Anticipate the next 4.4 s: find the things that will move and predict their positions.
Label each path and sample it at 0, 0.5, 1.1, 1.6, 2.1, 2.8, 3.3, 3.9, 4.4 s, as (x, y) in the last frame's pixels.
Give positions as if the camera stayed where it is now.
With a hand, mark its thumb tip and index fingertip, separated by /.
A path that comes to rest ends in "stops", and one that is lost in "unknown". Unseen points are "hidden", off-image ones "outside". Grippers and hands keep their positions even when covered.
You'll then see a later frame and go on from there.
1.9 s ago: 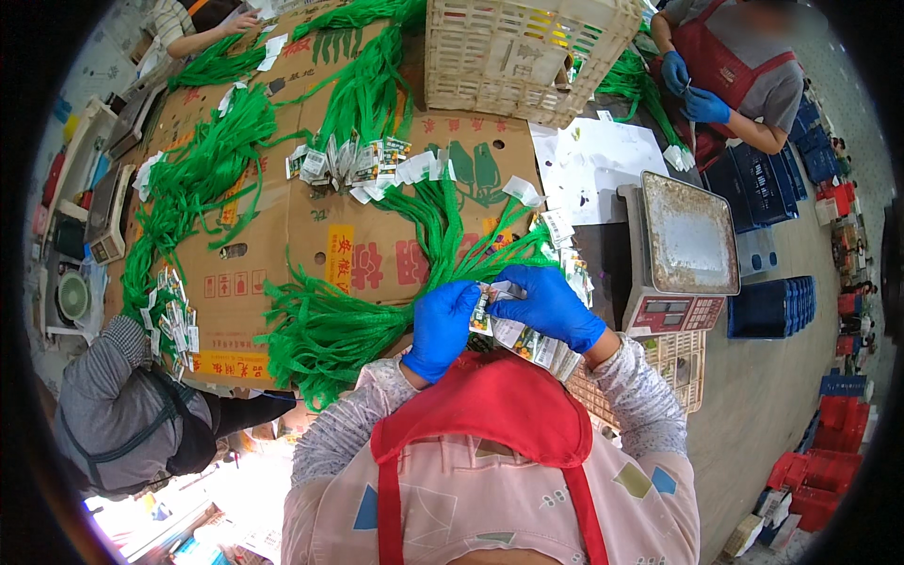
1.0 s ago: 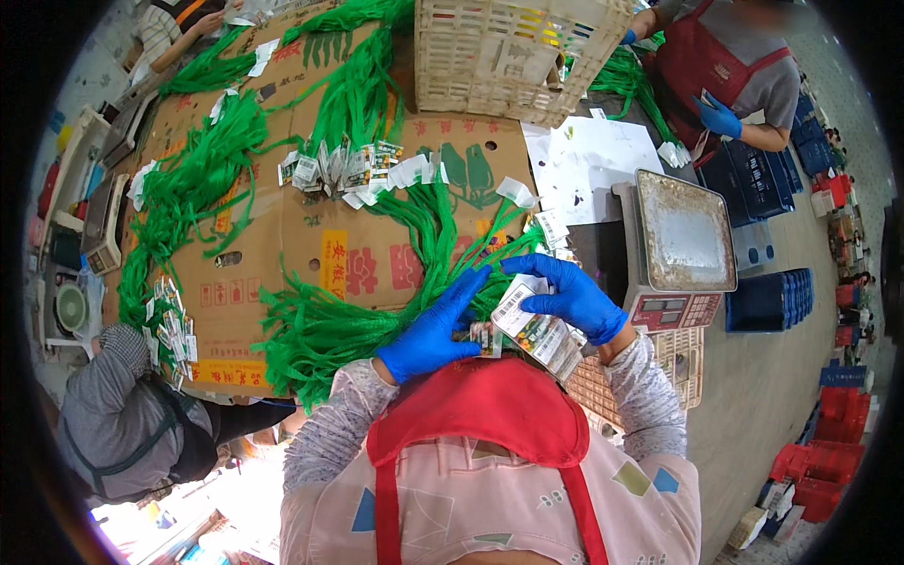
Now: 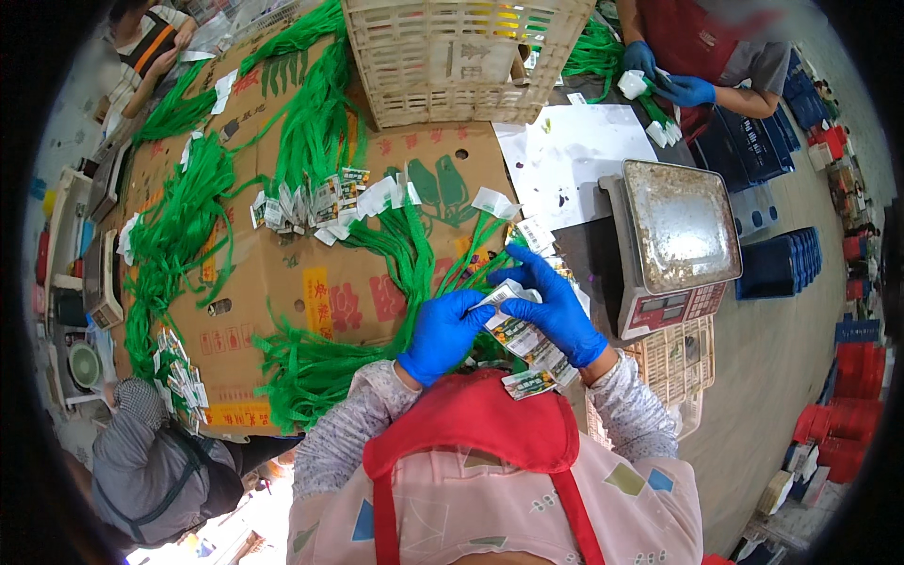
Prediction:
strip of printed barcode labels: (520, 325) (550, 304) (553, 304) (542, 331) (520, 344) (533, 336) (533, 349) (514, 347) (517, 354)
green mesh bag with white tag: (493, 205) (491, 206) (475, 199) (448, 269) (450, 311) (439, 320) (438, 309) (449, 323) (472, 324)
left hand: (492, 309)/(488, 307) (486, 218)/(471, 213) (472, 221)/(466, 217) (477, 293)/(488, 275) (481, 320)/(479, 304) (436, 332)/(444, 313) (441, 326)/(447, 313) (440, 327)/(439, 313) (463, 330)/(471, 322)
right hand: (505, 298)/(505, 278) (551, 270)/(550, 263) (547, 268)/(544, 254) (529, 300)/(531, 284) (501, 317)/(499, 293) (521, 313)/(519, 299) (529, 319)/(523, 305) (507, 321)/(504, 309) (508, 327)/(506, 323)

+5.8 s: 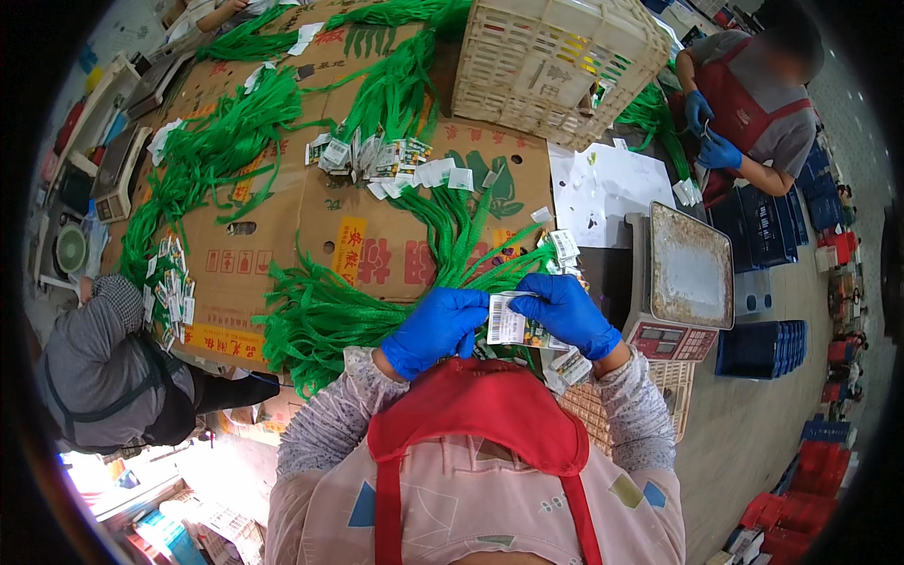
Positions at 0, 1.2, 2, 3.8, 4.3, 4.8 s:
left hand: (488, 314)/(501, 308) (489, 318)/(492, 321) (472, 313)/(478, 306) (493, 310)/(501, 299) (485, 305)/(492, 312) (487, 315)/(497, 318)
right hand: (514, 305)/(520, 302) (512, 326)/(520, 303) (536, 325)/(536, 310) (508, 303)/(520, 297) (503, 310)/(518, 299) (521, 329)/(536, 307)

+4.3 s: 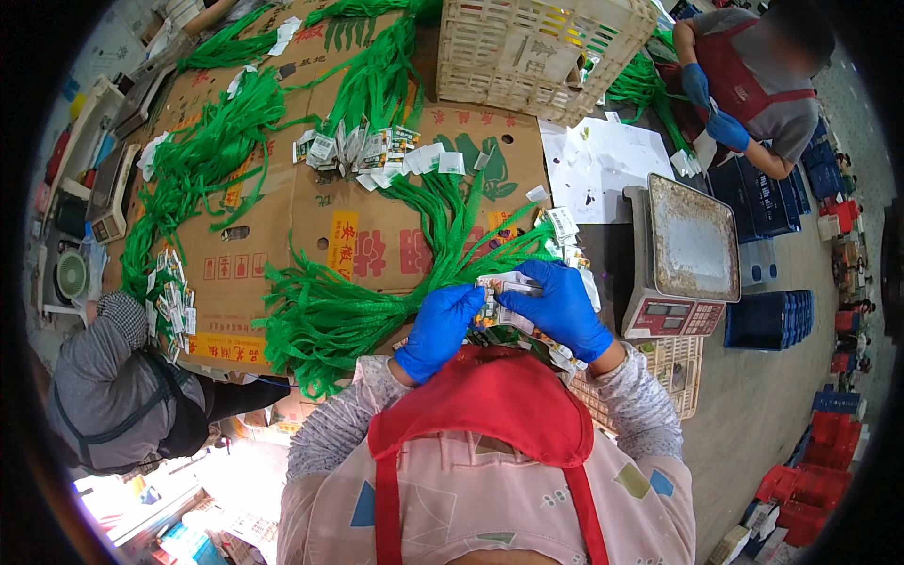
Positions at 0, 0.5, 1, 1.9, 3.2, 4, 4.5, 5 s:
strip of printed barcode labels: (517, 307) (529, 315) (525, 302) (516, 297) (564, 309) (595, 289) (568, 293) (527, 304)
green mesh bag with white tag: (487, 295) (492, 311) (490, 301) (486, 298) (467, 272) hidden hidden hidden
green mesh bag with white tag: (537, 195) (537, 195) (537, 195) (537, 195) (537, 195) (533, 188) (499, 251) (487, 266)
left hand: (483, 291)/(491, 298) (486, 301)/(497, 303) (482, 294)/(496, 292) (484, 303)/(496, 276) (470, 258)/(476, 258) (522, 196)/(518, 194) (490, 269)/(509, 233) (504, 289)/(493, 279)
right hand: (502, 295)/(516, 282) (522, 312)/(536, 289) (522, 309)/(528, 287) (513, 301)/(519, 280) (555, 291)/(556, 281) (599, 264)/(599, 255) (554, 262)/(546, 246) (516, 282)/(514, 263)

